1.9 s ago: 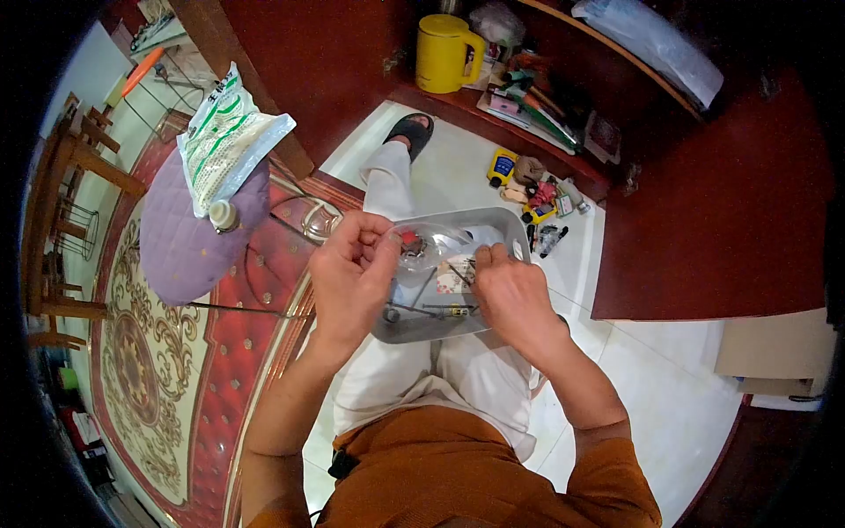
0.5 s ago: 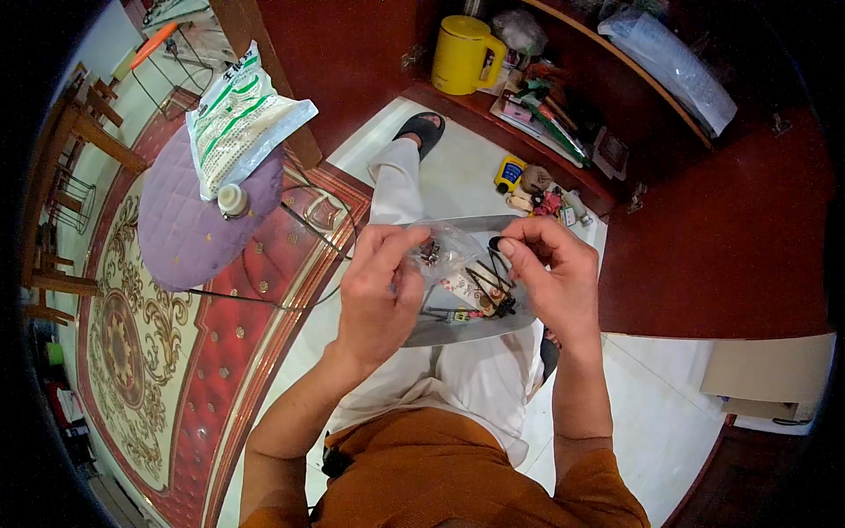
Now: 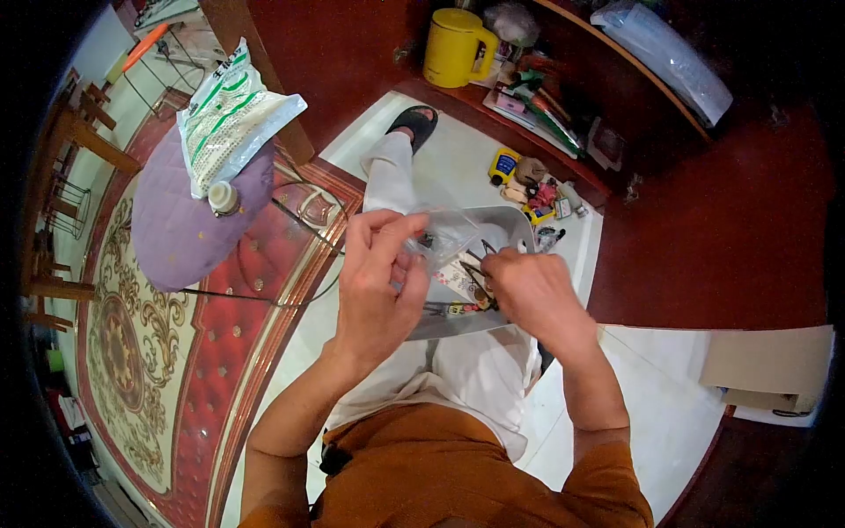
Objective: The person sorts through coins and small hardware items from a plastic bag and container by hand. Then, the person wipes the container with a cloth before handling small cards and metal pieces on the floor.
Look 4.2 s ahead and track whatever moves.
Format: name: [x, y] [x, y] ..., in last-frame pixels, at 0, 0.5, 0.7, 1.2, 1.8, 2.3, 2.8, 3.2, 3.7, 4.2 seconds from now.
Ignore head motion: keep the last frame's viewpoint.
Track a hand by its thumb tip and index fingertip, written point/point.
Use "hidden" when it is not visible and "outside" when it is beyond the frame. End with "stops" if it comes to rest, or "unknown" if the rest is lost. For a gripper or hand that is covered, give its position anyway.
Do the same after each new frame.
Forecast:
small dark metal hardware pieces: [499, 298] [499, 298] [499, 298] [499, 298] [499, 298] [499, 298] [509, 279] [517, 265] [516, 253] [465, 320]
left hand: [409, 258]/[424, 221] [446, 309]/[465, 294] [441, 427]/[455, 424] [424, 440]/[443, 434] [444, 346]/[455, 330] [464, 315]/[469, 299] [385, 463]/[413, 453] [466, 324]/[482, 313] [451, 302]/[460, 294] [451, 258]/[493, 283]
right hand: [504, 276]/[501, 275] [493, 267]/[486, 250] [497, 289]/[485, 279] [483, 288]/[474, 279] [476, 305]/[475, 297] [496, 237]/[497, 222] [495, 303]/[495, 300] [517, 266]/[514, 254] [533, 241]/[519, 233] [500, 292]/[491, 278]

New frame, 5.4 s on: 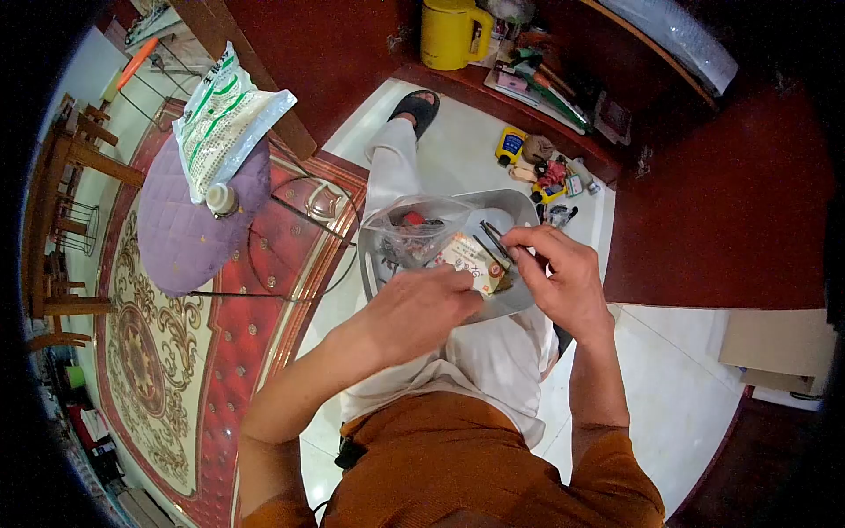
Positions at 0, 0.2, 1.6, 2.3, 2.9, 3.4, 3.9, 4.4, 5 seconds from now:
left hand: [452, 316]/[461, 309] [453, 303]/[455, 299] [372, 272]/[377, 255] [484, 307]/[495, 299] [496, 296]/[504, 290] [402, 252]/[410, 238] [434, 316]/[443, 293] [414, 307]/[422, 303] [433, 297]/[436, 291]
right hand: [523, 252]/[513, 238] [531, 253]/[524, 237] [497, 261]/[492, 251] [542, 241]/[542, 226] [528, 245]/[528, 232] [534, 251]/[531, 238] [491, 291]/[486, 275] [478, 306]/[468, 296] [471, 297]/[475, 285]

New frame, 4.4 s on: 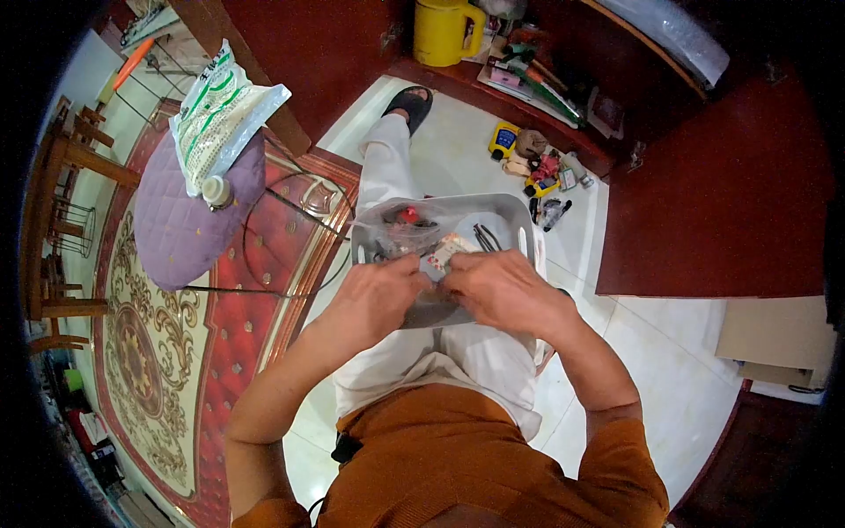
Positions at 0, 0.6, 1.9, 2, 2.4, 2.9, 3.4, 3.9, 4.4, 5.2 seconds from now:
left hand: [407, 297]/[415, 292] [426, 287]/[429, 281] [419, 298]/[425, 283] [407, 301]/[423, 288] [366, 296]/[376, 286] [351, 288]/[362, 280] [417, 317]/[414, 297] [402, 299]/[401, 286] [380, 283]/[383, 266] [406, 278]/[419, 265]
right hand: [471, 295]/[461, 285] [464, 287]/[468, 275] [458, 281]/[454, 270] [451, 285]/[444, 273] [430, 294]/[412, 284] [429, 298]/[427, 290] [432, 306]/[435, 291] [452, 291]/[447, 274] [527, 254]/[525, 226] [527, 235]/[521, 212]

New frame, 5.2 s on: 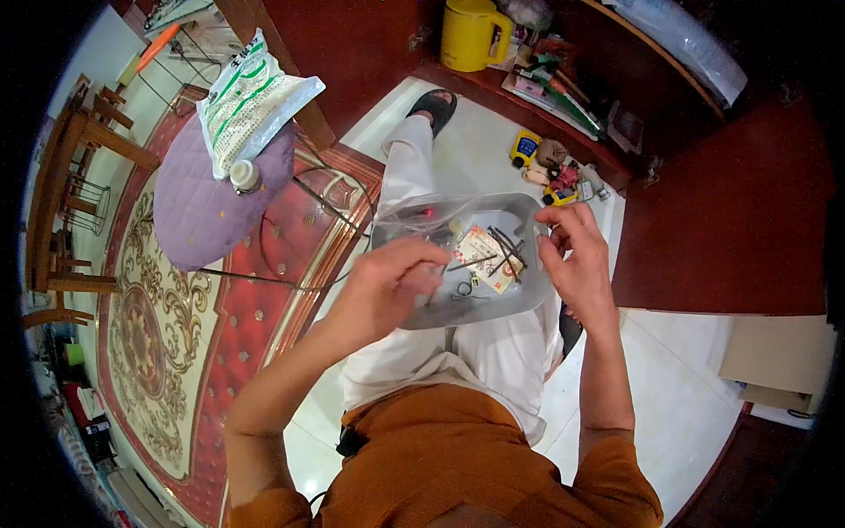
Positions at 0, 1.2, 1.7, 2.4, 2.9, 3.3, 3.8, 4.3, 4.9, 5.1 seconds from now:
clear zip bag of small hardware: [425, 222] [417, 232] [418, 238] [432, 226] [437, 232] [433, 237] [435, 237] [428, 241] [422, 240] [419, 241]
left hand: [428, 274]/[442, 261] [364, 255]/[363, 229] [397, 236]/[399, 214] [418, 236]/[398, 173] [429, 219]/[428, 198] [413, 217]/[416, 205] [408, 218]/[408, 205] [393, 209]/[392, 203] [386, 220]/[385, 206] [379, 219]/[380, 207]
right hand: [547, 241]/[543, 218] [469, 282]/[477, 264] [443, 228]/[435, 207] [458, 205]/[463, 197] [475, 212]/[475, 203] [462, 219]/[464, 210] [477, 236]/[478, 205] [482, 295]/[480, 289] [469, 305]/[460, 300] [470, 302]/[466, 297]

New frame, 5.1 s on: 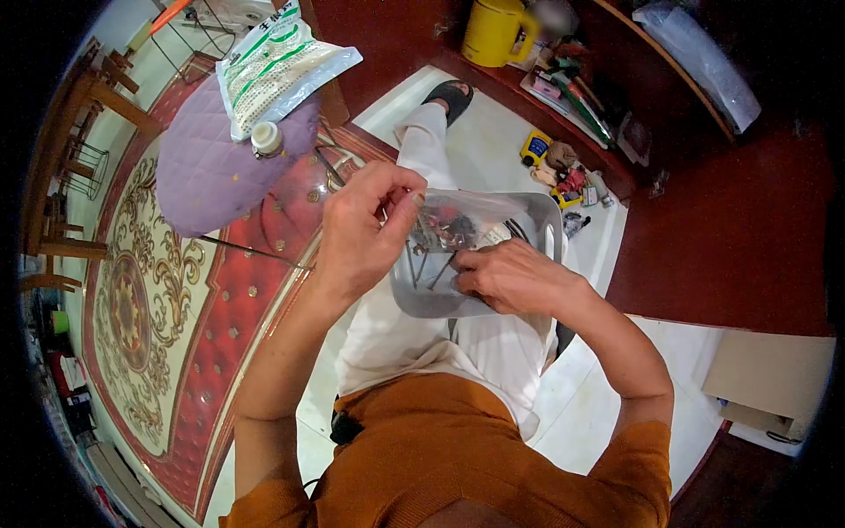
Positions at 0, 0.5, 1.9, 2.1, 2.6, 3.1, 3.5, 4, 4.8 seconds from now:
gray plastic container: [477, 255] [477, 255] [477, 255] [477, 255] [484, 280] [498, 253] [501, 237] [503, 241] [486, 246]
clear zip bag of small hardware: [450, 223] [462, 221] [469, 227] [466, 232] [460, 256] [464, 225] [480, 212] [477, 218] [469, 221]
left hand: [411, 197]/[414, 185] [431, 216]/[444, 200] [441, 260]/[454, 245] [439, 270]/[454, 254] [435, 268]/[446, 237] [423, 219]/[445, 188] [452, 207]/[455, 172] [425, 218]/[454, 190] [435, 229]/[446, 216]
right hand: [485, 291]/[481, 286] [504, 273]/[492, 261] [513, 275]/[507, 266] [502, 290]/[502, 285] [514, 301]/[518, 295] [523, 281]/[527, 277] [541, 261]/[545, 255] [530, 258]/[531, 252] [511, 220]/[507, 200]

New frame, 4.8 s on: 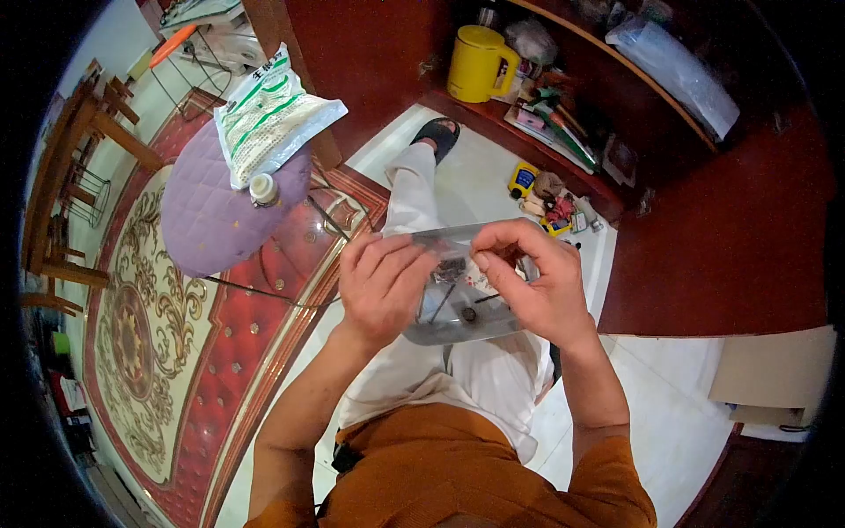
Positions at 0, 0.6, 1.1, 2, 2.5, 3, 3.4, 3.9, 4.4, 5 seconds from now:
left hand: [419, 271]/[428, 259] [430, 272]/[436, 257] [430, 288]/[436, 283] [413, 243]/[410, 234] [428, 246]/[428, 238] [426, 249]/[424, 239] [433, 252]/[430, 248] [423, 248]/[421, 243] [401, 248]/[401, 238] [432, 254]/[430, 248]
right hand: [485, 261]/[480, 242] [488, 240]/[482, 229] [462, 261]/[446, 245] [480, 240]/[481, 223] [455, 252]/[461, 242] [457, 256]/[461, 240] [453, 255]/[460, 243] [477, 255]/[483, 246] [495, 253]/[492, 242] [475, 256]/[475, 245]

